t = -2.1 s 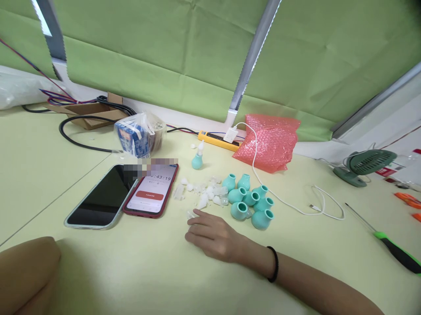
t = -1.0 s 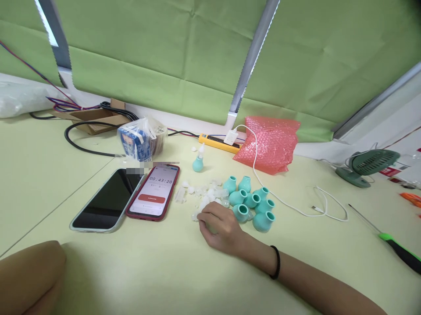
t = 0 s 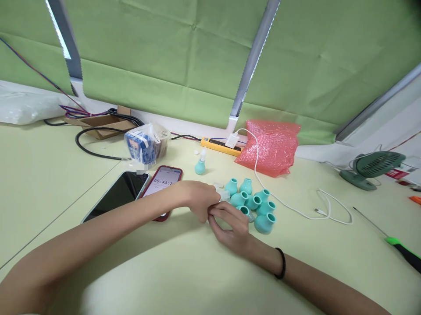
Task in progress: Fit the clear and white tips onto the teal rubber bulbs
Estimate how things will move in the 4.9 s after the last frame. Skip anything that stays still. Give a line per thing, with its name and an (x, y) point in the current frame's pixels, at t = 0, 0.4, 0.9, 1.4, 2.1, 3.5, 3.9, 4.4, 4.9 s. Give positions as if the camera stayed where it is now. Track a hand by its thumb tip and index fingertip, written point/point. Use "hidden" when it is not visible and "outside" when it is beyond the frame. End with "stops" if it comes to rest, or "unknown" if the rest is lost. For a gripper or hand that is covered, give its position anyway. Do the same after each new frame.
left hand: (202, 217)/(201, 217) (211, 239)/(204, 235) (214, 234)/(207, 234) (215, 232)/(209, 232) (214, 229)/(206, 232) (214, 230)/(218, 221) (219, 239)/(218, 224) (219, 238)/(218, 230) (219, 240)/(214, 234)
right hand: (212, 217)/(207, 219) (224, 228)/(220, 231) (223, 230)/(218, 232) (222, 232)/(220, 217) (223, 232)/(215, 222) (221, 233)/(216, 220) (221, 235)/(219, 226) (222, 237)/(218, 229) (221, 237)/(218, 230)

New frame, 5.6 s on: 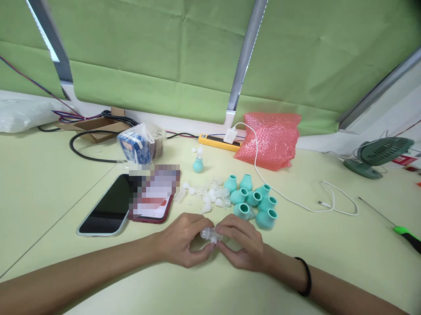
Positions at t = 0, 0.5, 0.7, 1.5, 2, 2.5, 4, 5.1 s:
teal rubber bulb: (242, 211) (242, 211) (242, 211) (226, 222) (210, 230) (198, 223) stops
clear plastic tube connector: (210, 234) (210, 235) (209, 229) (217, 231) (219, 219) (222, 222) (219, 221) (215, 216)
left hand: (212, 244)/(214, 238) (213, 243)/(213, 238) (214, 237)/(218, 225) (218, 239)/(224, 222) (216, 241)/(220, 211) (214, 231)/(213, 213) (216, 231)/(213, 220) (212, 224)/(210, 212)
right hand: (219, 241)/(215, 234) (220, 243)/(216, 234) (229, 233)/(231, 222) (221, 235)/(218, 216) (225, 229)/(224, 218) (228, 226)/(222, 218) (224, 216)/(220, 226) (233, 214)/(228, 209)

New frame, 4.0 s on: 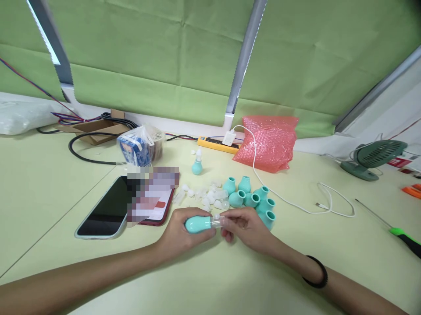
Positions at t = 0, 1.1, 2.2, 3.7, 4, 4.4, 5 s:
teal rubber bulb: (197, 224) (195, 223) (194, 230) (192, 224) (192, 230) (192, 231) (229, 166)
clear plastic tube connector: (218, 222) (214, 217) (213, 225) (211, 223) (210, 225) (211, 226) (237, 157)
white nozzle tip: hidden (226, 210) (226, 223) (222, 221) (222, 224) (223, 223) (241, 152)
left hand: (214, 232)/(212, 222) (211, 226)/(209, 214) (212, 232)/(211, 222) (210, 226)/(209, 229) (210, 232)/(211, 225) (210, 236)/(209, 222) (201, 219)/(208, 213)
right hand: (222, 217)/(219, 227) (231, 216)/(226, 211) (227, 231)/(220, 213) (222, 227)/(219, 219) (221, 231)/(220, 222) (221, 230)/(218, 219) (241, 147)/(241, 148)

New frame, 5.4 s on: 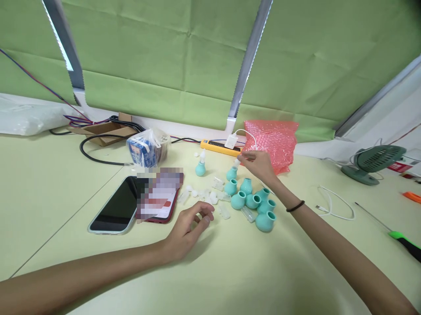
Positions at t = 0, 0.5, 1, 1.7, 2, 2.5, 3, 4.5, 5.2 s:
clear plastic tube connector: (224, 214) hidden hidden (222, 223) (221, 225) (219, 225) (220, 229) (220, 224) (225, 225)
left hand: (209, 217)/(214, 216) (207, 217)/(215, 209) (198, 211)/(204, 207) (203, 212)/(199, 217) (203, 214)/(199, 218) (214, 220)/(214, 226) (216, 222)/(217, 226) (215, 230)/(217, 224) (216, 232)/(224, 225)
right hand: (240, 157)/(240, 155) (224, 221)/(215, 214) (226, 225)/(216, 223) (223, 226)/(218, 221) (221, 229)/(216, 220) (220, 232)/(218, 222) (220, 236)/(216, 226) (221, 235)/(218, 222) (222, 238)/(218, 226)

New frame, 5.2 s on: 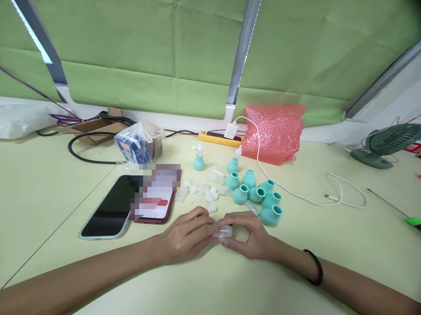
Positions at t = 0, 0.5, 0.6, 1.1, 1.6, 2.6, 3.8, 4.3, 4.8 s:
teal rubber bulb: (240, 194) (240, 194) (240, 194) (240, 194) (240, 194) (239, 195) (211, 222) (214, 226) (204, 222)
clear plastic tube connector: (224, 231) (220, 230) (219, 230) (217, 232) (217, 233) (215, 226) (227, 226) (230, 223) (228, 222)
left hand: (215, 237)/(223, 230) (214, 241)/(224, 225) (214, 239)/(221, 226) (215, 242)/(222, 228) (215, 243)/(223, 231) (213, 234)/(215, 220) (212, 234)/(217, 215) (212, 238)/(222, 218) (200, 237)/(215, 218)
right hand: (222, 243)/(217, 230) (220, 240)/(218, 226) (221, 239)/(219, 225) (221, 241)/(218, 229) (221, 240)/(219, 230) (234, 203)/(235, 191) (231, 228)/(229, 221) (228, 228)/(217, 215) (228, 226)/(229, 220)

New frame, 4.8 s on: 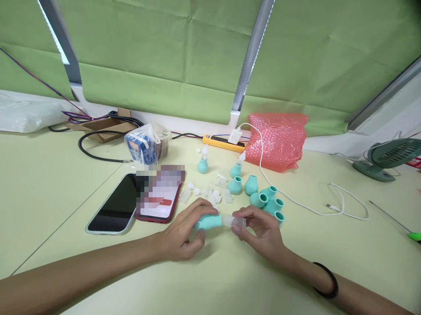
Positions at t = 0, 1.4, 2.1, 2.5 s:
teal rubber bulb: (209, 222) (210, 231) (200, 222) (200, 226)
clear plastic tube connector: (234, 222) (226, 229) (219, 215) (219, 219)
left hand: (206, 235)/(222, 218) (219, 238)/(217, 220) (215, 227)/(216, 212) (213, 227)/(218, 213)
right hand: (233, 227)/(234, 221) (221, 238)/(222, 232) (231, 213)/(222, 210) (224, 222)/(217, 216)

